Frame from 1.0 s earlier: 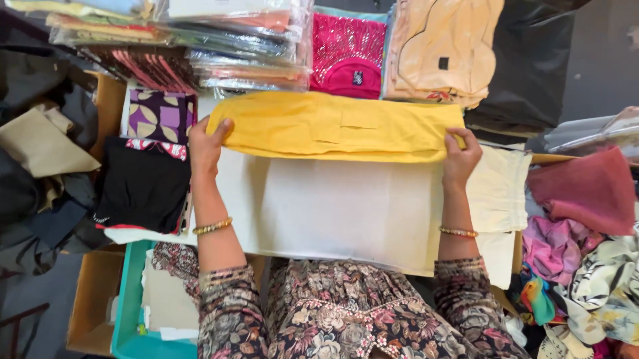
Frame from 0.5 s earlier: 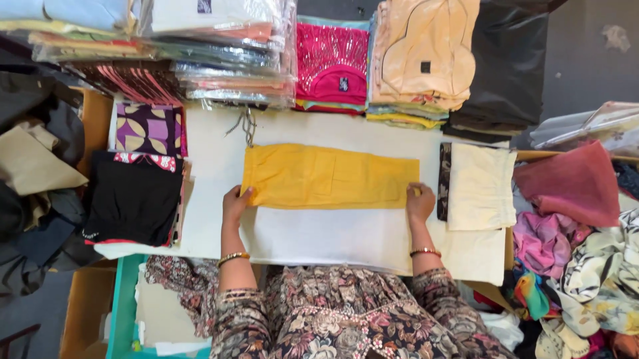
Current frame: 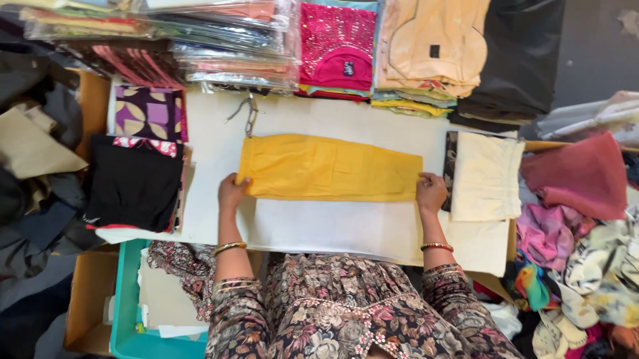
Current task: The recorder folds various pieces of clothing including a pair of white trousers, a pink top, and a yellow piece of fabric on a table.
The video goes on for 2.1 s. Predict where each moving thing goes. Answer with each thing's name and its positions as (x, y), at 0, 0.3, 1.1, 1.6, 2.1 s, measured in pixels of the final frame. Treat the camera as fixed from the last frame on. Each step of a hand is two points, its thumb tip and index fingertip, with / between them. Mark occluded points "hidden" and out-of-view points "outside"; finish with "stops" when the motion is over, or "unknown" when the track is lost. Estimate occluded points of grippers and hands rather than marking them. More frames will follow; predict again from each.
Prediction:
left hand: (251, 177)/(246, 176) (248, 158)/(252, 147) (228, 151)/(223, 151) (231, 151)/(238, 155) (242, 158)/(251, 154)
right hand: (425, 178)/(423, 174) (412, 189)/(418, 173) (280, 207)/(259, 191) (281, 171)/(277, 162) (294, 189)/(272, 172)

